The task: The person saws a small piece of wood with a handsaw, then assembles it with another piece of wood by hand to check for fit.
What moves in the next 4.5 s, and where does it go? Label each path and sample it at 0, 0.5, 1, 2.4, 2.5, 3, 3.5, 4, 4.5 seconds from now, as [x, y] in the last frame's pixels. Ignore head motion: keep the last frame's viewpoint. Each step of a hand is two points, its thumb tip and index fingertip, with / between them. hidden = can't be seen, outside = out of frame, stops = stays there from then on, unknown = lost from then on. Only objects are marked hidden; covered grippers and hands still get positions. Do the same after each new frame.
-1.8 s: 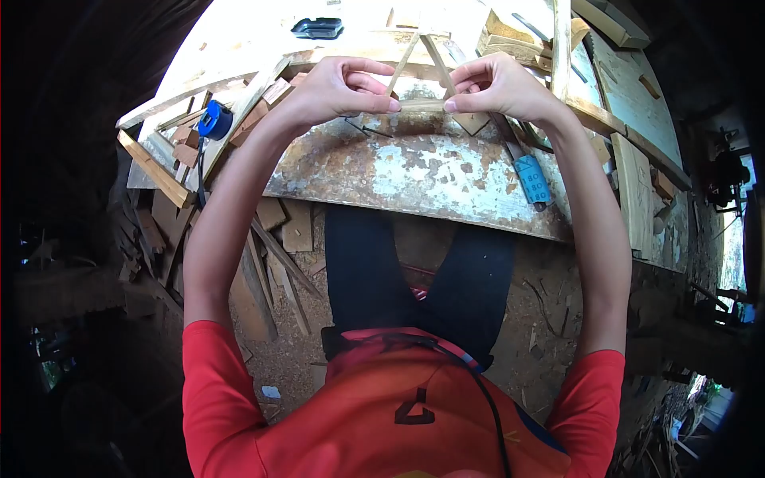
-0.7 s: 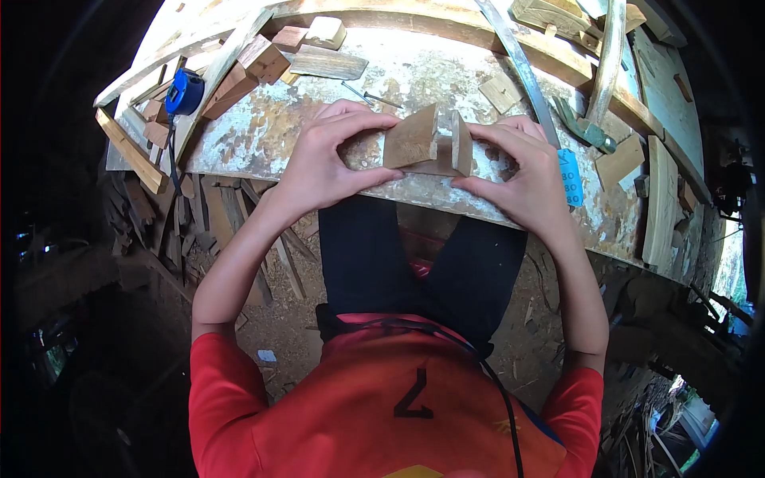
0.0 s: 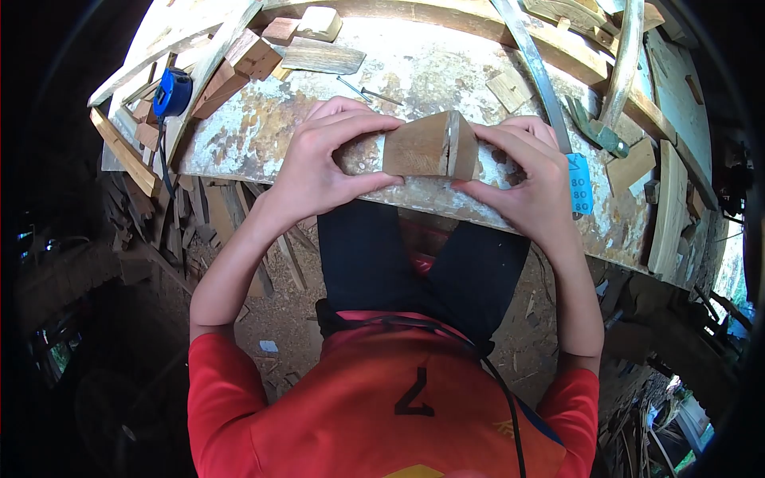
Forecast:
thin wooden slat: [417, 145] [421, 146] [419, 145] [425, 151] [425, 152] [427, 156] [424, 160] [414, 150] [418, 150]
thin wooden slat: [465, 147] [468, 147] [467, 145] [473, 150] [472, 150] [474, 157] [469, 163] [472, 156] [467, 153]
left hand: [390, 178]/[399, 125] [392, 179]/[405, 117] [393, 181]/[400, 125] [401, 189]/[396, 128] [401, 192]/[396, 130] [391, 184]/[405, 124] stops
right hand: [471, 184]/[476, 130] [469, 182]/[474, 127] [470, 181]/[475, 128] [484, 174]/[476, 122] [484, 177]/[474, 123] [486, 178]/[470, 119] [487, 180]/[473, 117] [483, 180]/[482, 118] [480, 178]/[481, 121]

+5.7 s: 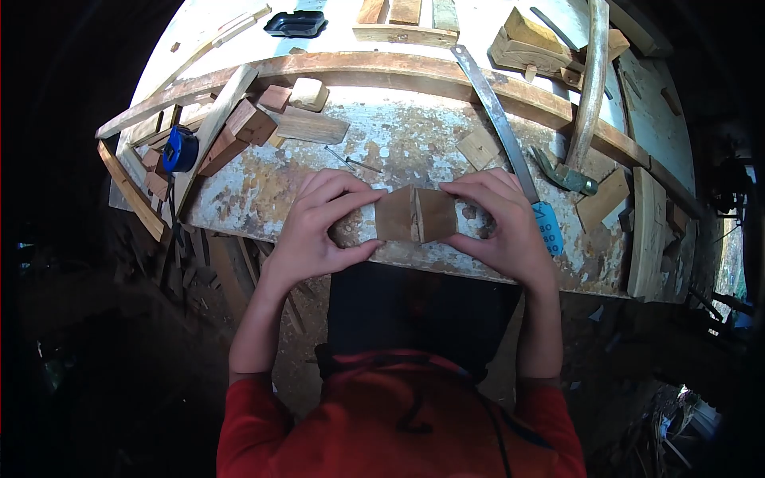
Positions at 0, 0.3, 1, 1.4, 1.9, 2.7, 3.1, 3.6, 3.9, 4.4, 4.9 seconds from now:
thin wooden slat: [394, 215] [396, 214] [379, 215] [368, 215] [382, 213] [400, 212] stops
thin wooden slat: [438, 215] [439, 213] [437, 216] [419, 217] [429, 215] [443, 211] [440, 209] stops

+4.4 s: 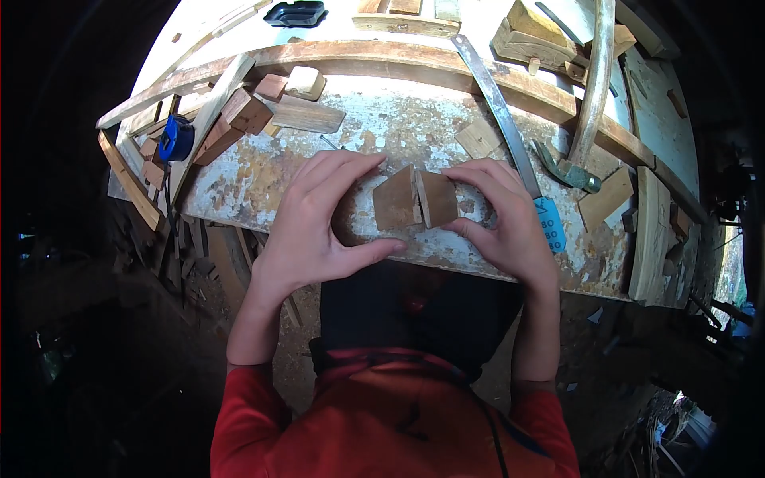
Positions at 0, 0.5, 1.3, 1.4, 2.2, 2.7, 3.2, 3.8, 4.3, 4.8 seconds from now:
thin wooden slat: [393, 200] [395, 201] [397, 203] [397, 202] [398, 204] [398, 205] [400, 207] [361, 233] [360, 229] [368, 218]
thin wooden slat: [439, 198] [439, 197] [440, 196] [440, 196] [440, 196] [441, 196] [443, 196] [411, 207] [414, 207] [426, 198]
left hand: [387, 241]/[384, 158] [421, 230]/[421, 162] [434, 229]/[423, 165] [435, 229]/[425, 164] [433, 229]/[423, 165] [433, 229]/[422, 168] [437, 230]/[427, 162] [385, 251]/[372, 181] [379, 239]/[368, 179] [389, 228]/[384, 166]

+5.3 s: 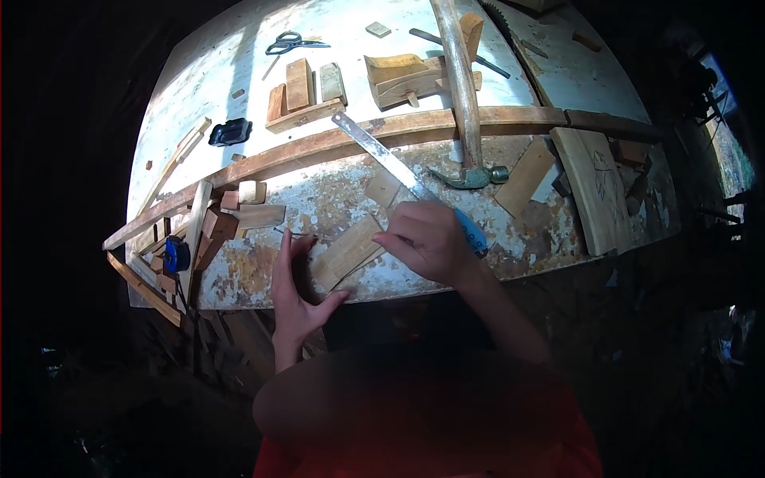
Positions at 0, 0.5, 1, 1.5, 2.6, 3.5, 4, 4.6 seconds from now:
left hand: [344, 286]/[292, 230] [310, 266]/[288, 224] [287, 279]/[274, 249] [294, 268]/[307, 255] [302, 261]/[311, 255] stops
right hand: [384, 239]/[392, 233] [411, 205]/[411, 197] [538, 229]/[536, 217] [562, 206]/[565, 201] [667, 371]/[674, 382] outside outside [588, 445]/[576, 438]

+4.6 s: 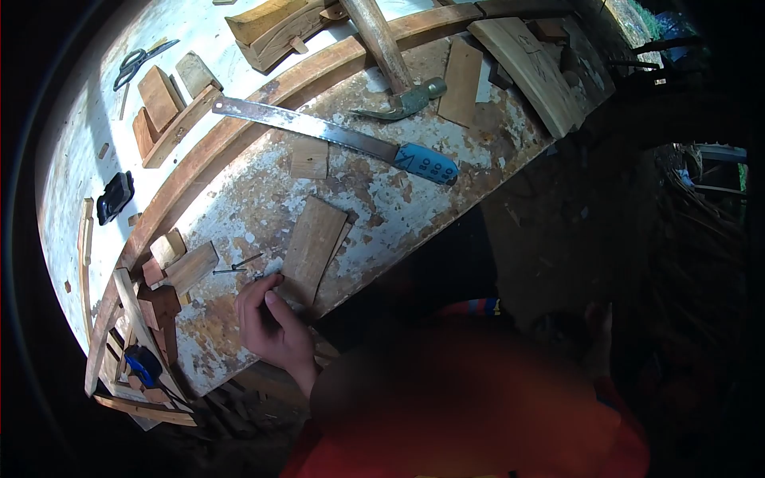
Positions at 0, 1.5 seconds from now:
left hand: [268, 291]/[272, 278] [511, 205]/[519, 178]
right hand: [608, 304]/[593, 303] [500, 222]/[498, 224]

